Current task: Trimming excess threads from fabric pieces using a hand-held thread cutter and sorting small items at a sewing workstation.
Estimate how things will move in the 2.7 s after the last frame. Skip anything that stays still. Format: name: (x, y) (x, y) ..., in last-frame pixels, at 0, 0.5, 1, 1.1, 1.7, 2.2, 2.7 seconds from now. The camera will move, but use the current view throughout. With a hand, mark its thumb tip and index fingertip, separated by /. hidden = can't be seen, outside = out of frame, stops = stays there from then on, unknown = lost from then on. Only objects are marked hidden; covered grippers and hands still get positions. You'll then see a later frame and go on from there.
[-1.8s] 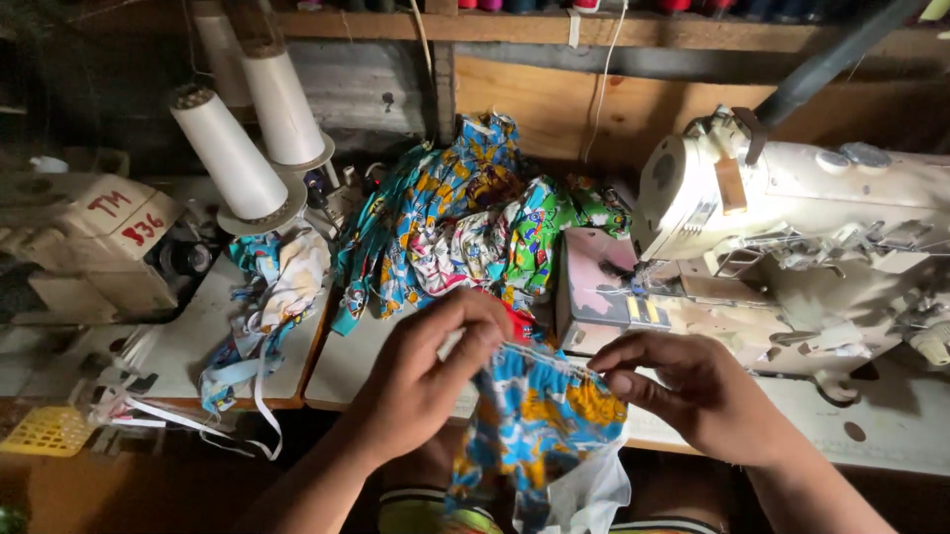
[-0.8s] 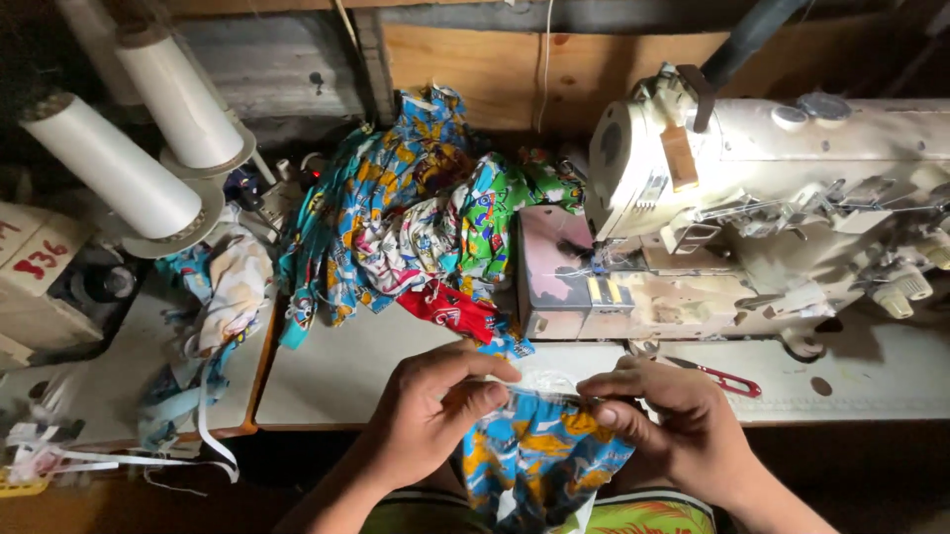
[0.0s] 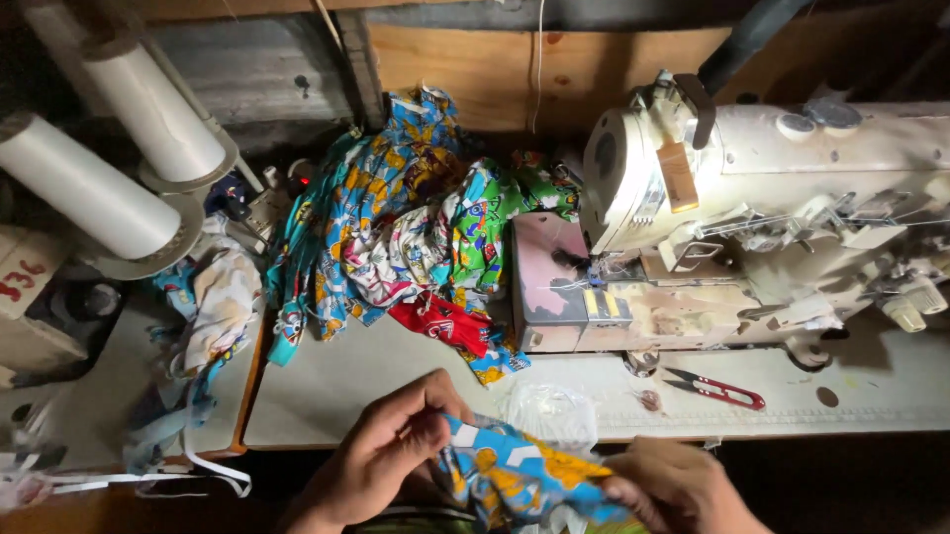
blue and orange cartoon-print pants: (522, 478) (525, 351) (530, 353) (531, 351) (534, 331) (540, 321) (530, 341)
left hand: (445, 413)/(449, 428) (574, 261)/(556, 279) (564, 271)/(554, 286) (566, 262)/(561, 256) (557, 231)/(568, 224) (463, 350)/(468, 332) (477, 342)/(478, 333)
right hand: (604, 488)/(601, 478) (598, 382)/(584, 401) (608, 395)/(592, 409) (599, 407)/(586, 432) (601, 369)/(586, 394) (615, 345)/(589, 329) (615, 382)/(604, 358)

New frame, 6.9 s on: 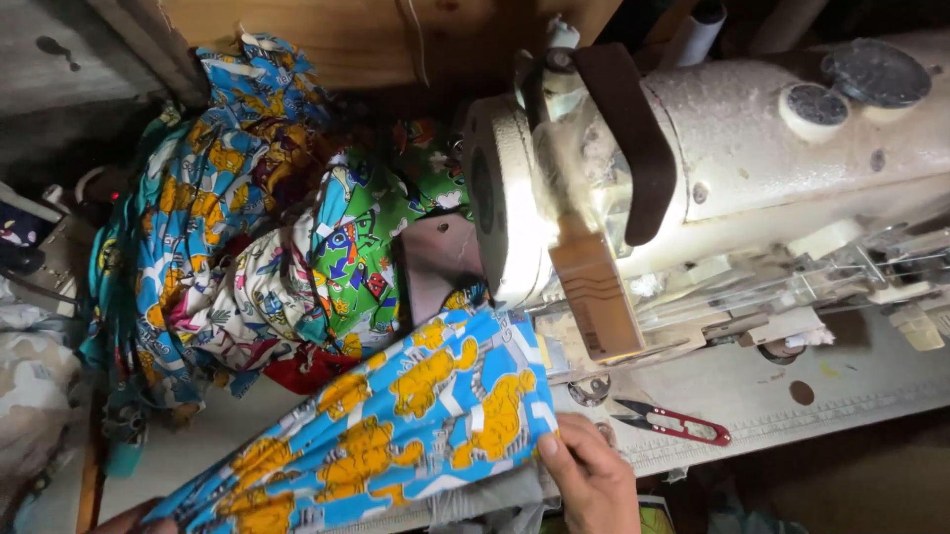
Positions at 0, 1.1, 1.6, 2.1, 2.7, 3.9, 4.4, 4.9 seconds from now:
blue and orange cartoon-print pants: (393, 423) (366, 372) (407, 351) (324, 422) (329, 429) (351, 424) (342, 422) (354, 431)
red thread snips: (677, 424) (677, 424) (638, 414) hidden hidden (501, 391) (518, 407) (537, 423)
left hand: (106, 504)/(131, 500) (493, 288)/(478, 291) (395, 244)/(379, 240) (433, 356)/(409, 360) (419, 378)/(403, 411) (435, 454)/(443, 450) (415, 428)/(444, 431) (438, 481)/(452, 473)

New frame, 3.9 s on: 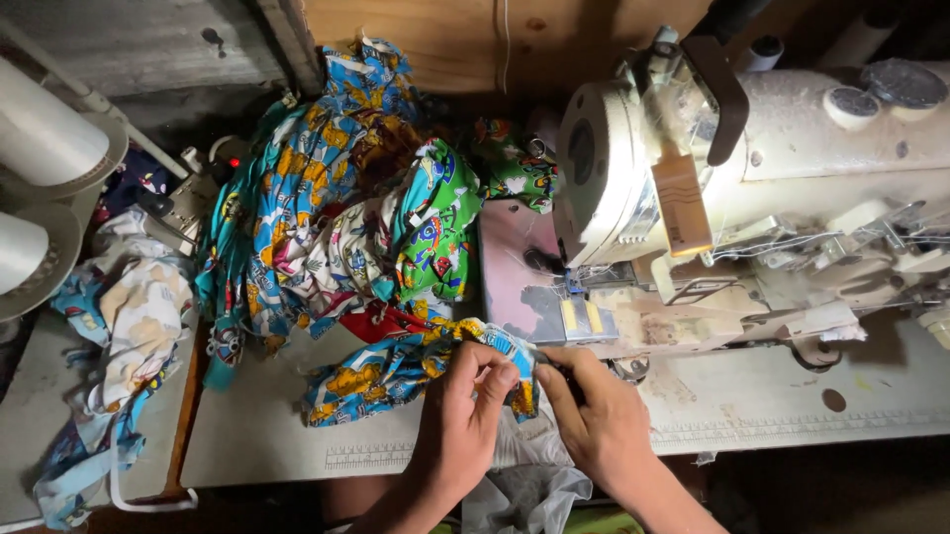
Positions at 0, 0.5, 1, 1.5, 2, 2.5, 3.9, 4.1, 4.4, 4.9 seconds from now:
blue and orange cartoon-print pants: (416, 363) (404, 365) (416, 372) (437, 373) (437, 392) outside (386, 498) (375, 501) (344, 508) (302, 518)
red thread snips: (546, 357) (561, 373) (577, 389) (717, 374) (740, 373) stops
left hand: (505, 369)/(507, 374) (487, 351)/(507, 362) (503, 395)/(512, 395) (544, 506)/(508, 519) (452, 472)/(450, 462) outside outside unknown
right hand: (544, 378)/(548, 358) (546, 387)/(560, 384) (579, 405)/(585, 388) (706, 387)/(722, 370) outside outside unknown

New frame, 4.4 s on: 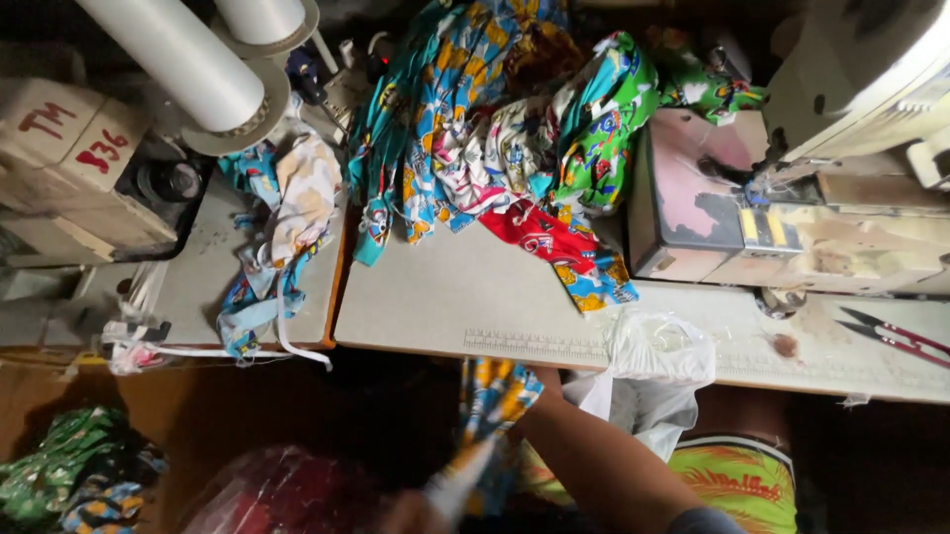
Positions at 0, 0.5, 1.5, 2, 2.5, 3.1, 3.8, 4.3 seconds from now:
blue and orange cartoon-print pants: (441, 420) (401, 422) (497, 409) (498, 411) (500, 415) (537, 299) (582, 287) (553, 307)

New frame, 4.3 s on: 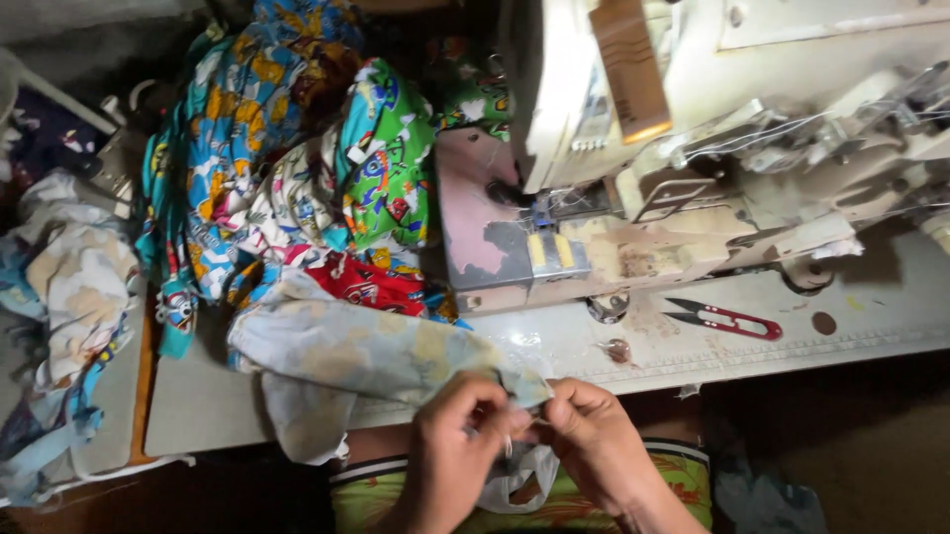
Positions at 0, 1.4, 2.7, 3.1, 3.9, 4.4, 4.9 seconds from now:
blue and orange cartoon-print pants: (364, 359) (342, 381) (323, 376) (472, 312) (476, 288) (474, 277) (433, 279)
left hand: (521, 411)/(506, 405) (451, 441)/(453, 428) (432, 422)/(438, 418) (513, 186)/(503, 194) (526, 156)/(512, 179) (515, 164)/(511, 165) (516, 194)/(520, 180)
right hand: (554, 404)/(555, 419) (516, 480)/(511, 444) (528, 434)/(521, 419) (542, 285)/(525, 310) (558, 299)/(542, 323) (556, 271)/(539, 321) (550, 295)/(531, 345)

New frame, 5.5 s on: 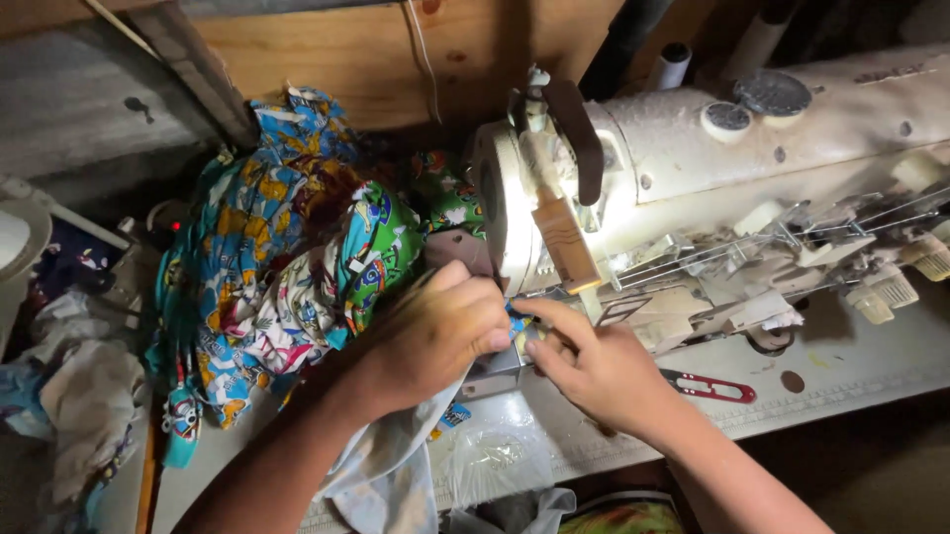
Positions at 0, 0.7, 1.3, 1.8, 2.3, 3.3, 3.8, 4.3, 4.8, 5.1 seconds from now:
blue and orange cartoon-print pants: (401, 438) (411, 398) (398, 473) (395, 383) (417, 431) (415, 413) (416, 430) (417, 431) (368, 420) (360, 431)
left hand: (512, 335)/(486, 339) (483, 298)/(454, 300) (494, 357)/(471, 331) (267, 374)/(271, 366) (522, 347)/(526, 348) (483, 318)/(471, 325) (493, 341)/(508, 345) (488, 333)/(499, 352) (537, 369)/(511, 387) (526, 364)/(504, 383)
right hand: (536, 348)/(523, 313) (532, 344)/(534, 366) (510, 386)/(525, 407) (524, 417)/(527, 458) (522, 417)/(532, 441) (515, 377)/(509, 369) (526, 433)/(527, 431) (524, 402)/(524, 390) (540, 385)/(526, 367) (542, 392)/(534, 372)

